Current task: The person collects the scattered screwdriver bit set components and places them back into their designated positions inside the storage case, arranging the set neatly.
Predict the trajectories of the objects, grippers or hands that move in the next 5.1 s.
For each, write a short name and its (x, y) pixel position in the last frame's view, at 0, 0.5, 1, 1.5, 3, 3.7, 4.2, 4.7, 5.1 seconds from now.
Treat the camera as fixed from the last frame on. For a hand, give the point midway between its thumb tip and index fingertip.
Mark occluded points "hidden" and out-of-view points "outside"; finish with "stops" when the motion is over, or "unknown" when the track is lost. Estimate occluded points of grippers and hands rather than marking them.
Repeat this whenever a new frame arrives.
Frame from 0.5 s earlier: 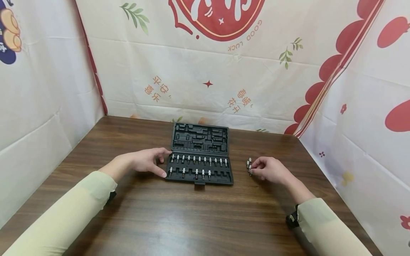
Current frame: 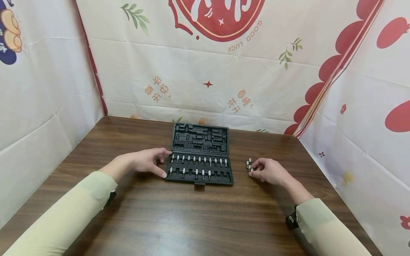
silver socket screwdriver bit: (251, 171) (252, 171) (252, 171) (250, 164) (225, 155) (205, 154) (186, 159) (178, 169) (178, 170)
right hand: (257, 172) (258, 173) (259, 173) (256, 165) (231, 158) (212, 157) (193, 162) (185, 171) (184, 171)

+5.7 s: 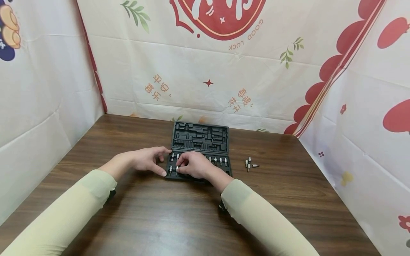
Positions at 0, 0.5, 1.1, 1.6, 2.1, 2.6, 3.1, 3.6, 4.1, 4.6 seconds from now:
right hand: (184, 169) (183, 169) (183, 171) (183, 170) (183, 170) (190, 165) (230, 153) (260, 159) (262, 167) (263, 168)

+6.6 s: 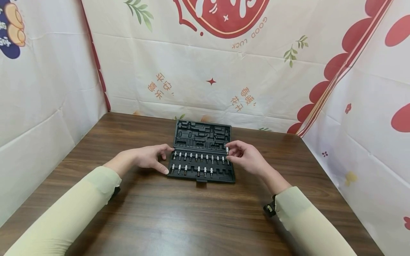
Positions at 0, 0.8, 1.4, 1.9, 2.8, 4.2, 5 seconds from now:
silver socket screwdriver bit: (227, 151) (199, 159) (193, 167) stops
right hand: (233, 153) (205, 161) (198, 169) (199, 168) (199, 169) (227, 164) (254, 159)

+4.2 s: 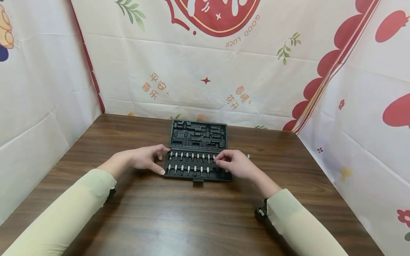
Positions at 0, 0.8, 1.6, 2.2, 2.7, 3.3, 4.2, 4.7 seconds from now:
silver socket screwdriver bit: (247, 164) (247, 164) (248, 164) (249, 163) (247, 159) (244, 154) (257, 163) (257, 163)
right hand: (223, 163) (250, 157) (255, 164) (255, 166) (254, 162) (250, 155) (258, 151) (268, 160)

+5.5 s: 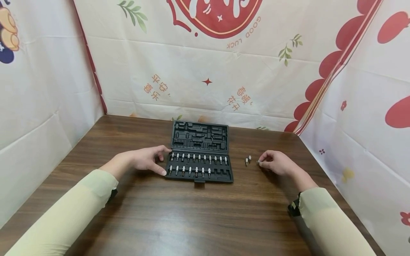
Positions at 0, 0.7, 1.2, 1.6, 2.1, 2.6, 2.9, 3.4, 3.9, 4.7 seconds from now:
silver socket screwdriver bit: (259, 163) (251, 153) (242, 152) (233, 154) (223, 162) (217, 170) stops
right hand: (266, 163) (256, 154) (247, 154) (239, 157) (229, 164) (222, 172) stops

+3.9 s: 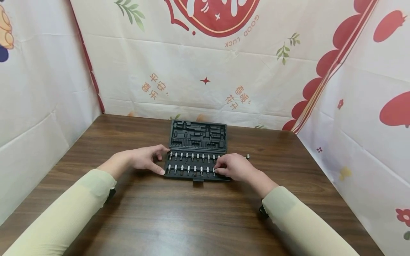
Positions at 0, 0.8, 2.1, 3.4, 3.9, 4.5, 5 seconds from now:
silver socket screwdriver bit: (248, 156) (248, 156) hidden (248, 157) (253, 158) (260, 153) (255, 149)
right hand: (223, 172) (223, 172) (247, 158) (254, 156) (258, 159) (265, 153) (260, 150)

